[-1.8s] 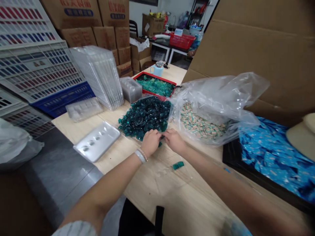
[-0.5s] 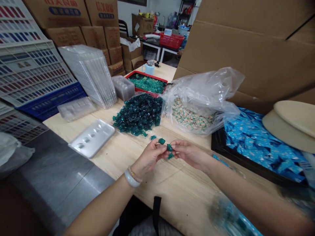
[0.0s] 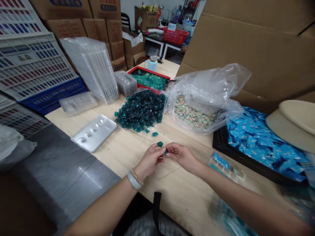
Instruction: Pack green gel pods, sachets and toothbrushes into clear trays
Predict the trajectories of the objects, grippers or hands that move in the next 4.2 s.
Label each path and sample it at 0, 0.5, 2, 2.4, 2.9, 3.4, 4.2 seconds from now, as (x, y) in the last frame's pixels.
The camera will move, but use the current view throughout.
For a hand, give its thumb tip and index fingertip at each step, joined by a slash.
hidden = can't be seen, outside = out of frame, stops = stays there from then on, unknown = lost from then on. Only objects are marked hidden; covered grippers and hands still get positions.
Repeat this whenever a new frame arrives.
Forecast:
green gel pod: (160, 144) (158, 151) (162, 157) stops
green gel pod: hidden hidden (163, 132) (165, 133) (165, 134) (167, 135) (168, 137)
left hand: (165, 148)/(162, 147) (160, 152)/(159, 155) (162, 134)/(164, 131) (165, 135)/(166, 134) (166, 136)/(166, 134) (167, 134)/(168, 133) (168, 138)/(171, 137)
right hand: (167, 154)/(165, 152) (165, 158)/(163, 152) (162, 132)/(165, 132) (165, 135)/(167, 135) (165, 137)/(167, 136) (168, 137)/(169, 137) (170, 136)/(171, 137)

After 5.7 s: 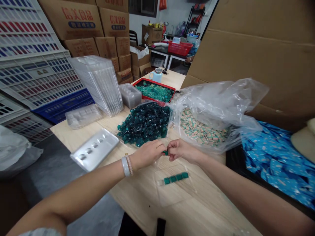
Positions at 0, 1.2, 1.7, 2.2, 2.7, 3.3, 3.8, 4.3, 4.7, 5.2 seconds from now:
green gel pod: (173, 179) (173, 179) (173, 179) (173, 179) (173, 179) (173, 179) (174, 179) (174, 180) (177, 175) (189, 174)
green gel pod: (167, 181) (167, 181) (167, 181) (167, 181) (167, 181) (167, 181) (168, 181) (168, 182) (170, 176) (182, 173)
green gel pod: (166, 152) (169, 163) (174, 173) (172, 172) (184, 187) (174, 203) (159, 185) (163, 185) (169, 180) (177, 174)
clear tray with row of gel pods: (176, 187) (176, 187) (176, 187) (176, 187) (176, 187) (176, 187) (176, 187) (176, 188) (177, 183) (188, 178)
left hand: (165, 154)/(164, 153) (166, 170)/(164, 167) (173, 182)/(169, 181) (172, 164)/(167, 167) (182, 174)/(183, 174) (171, 198)/(175, 203) (160, 194)/(160, 180) (161, 189)/(163, 187) (165, 195)/(169, 182) (175, 183)/(173, 183)
right hand: (170, 153)/(168, 153) (173, 163)/(172, 164) (175, 173)/(175, 172) (174, 174)/(176, 171) (197, 194)/(201, 193) (177, 212)/(170, 203) (160, 188)/(158, 186) (188, 175)/(185, 170) (190, 178)/(188, 172) (203, 192)/(198, 170)

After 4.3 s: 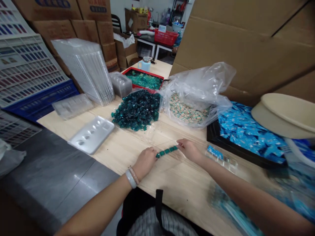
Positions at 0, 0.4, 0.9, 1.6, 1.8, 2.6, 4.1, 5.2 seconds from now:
green gel pod: (167, 151) (170, 148) (183, 143) hidden hidden hidden hidden hidden
green gel pod: (162, 153) (164, 149) (175, 143) hidden hidden hidden hidden hidden
green gel pod: (158, 156) (162, 151) (168, 144) hidden hidden hidden hidden hidden
clear tray with row of gel pods: (168, 157) (170, 154) (181, 146) (229, 161) (229, 161) (300, 228) (301, 212) (300, 207)
clear tray with sachet and toothbrush: (221, 158) (221, 158) (221, 158) (228, 160) (229, 160) (303, 227) (311, 215) outside
stack of filled clear trays: (234, 208) (234, 208) (234, 208) (234, 208) (234, 208) (234, 208) outside outside
stack of filled clear trays: (290, 200) (290, 200) (290, 200) (290, 200) (290, 200) (290, 200) (290, 200) (291, 212)
left hand: (157, 158)/(158, 157) (160, 162)/(163, 153) (168, 149)/(166, 150) (216, 144)/(216, 146) (217, 146)/(214, 144) (262, 197)/(246, 176) (281, 196)/(256, 181) unknown
right hand: (178, 146)/(175, 143) (180, 149)/(178, 145) (189, 153)/(185, 140) (234, 167)/(241, 174) (234, 167)/(241, 172) outside/(312, 227) outside outside

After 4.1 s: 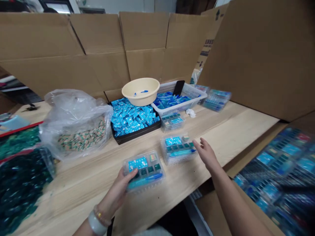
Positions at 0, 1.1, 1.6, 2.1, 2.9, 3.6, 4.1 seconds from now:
stack of filled clear trays: (144, 179) (140, 181) (140, 181) (133, 192) (171, 186) (188, 175) (187, 171)
stack of filled clear trays: (178, 148) (178, 149) (157, 147) (135, 157) (164, 155) (163, 157) (162, 156)
right hand: (195, 142)/(202, 138) (189, 138)/(183, 141) unknown

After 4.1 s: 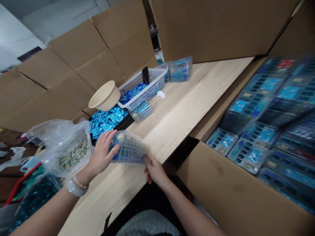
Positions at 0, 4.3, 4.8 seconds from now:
stack of filled clear trays: (135, 150) outside (294, 113)
stack of filled clear trays: (125, 146) outside (297, 106)
left hand: (117, 145)/(117, 132) outside (292, 116)/(308, 103)

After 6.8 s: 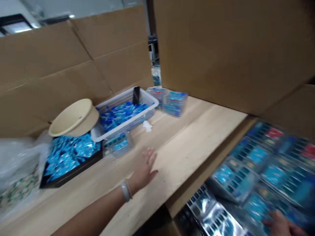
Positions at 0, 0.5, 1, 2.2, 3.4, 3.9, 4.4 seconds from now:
filled clear tray: (118, 144) (124, 146) (126, 148) outside hidden hidden hidden
stack of filled clear trays: (175, 103) (175, 103) (175, 103) (175, 103) (175, 103) (173, 104) (164, 127)
left hand: (156, 171)/(158, 156) (101, 160)/(104, 156) (101, 160)/(104, 155) (200, 200)/(198, 184) (167, 139)/(163, 132) (167, 139)/(164, 134) (156, 129)/(153, 127)

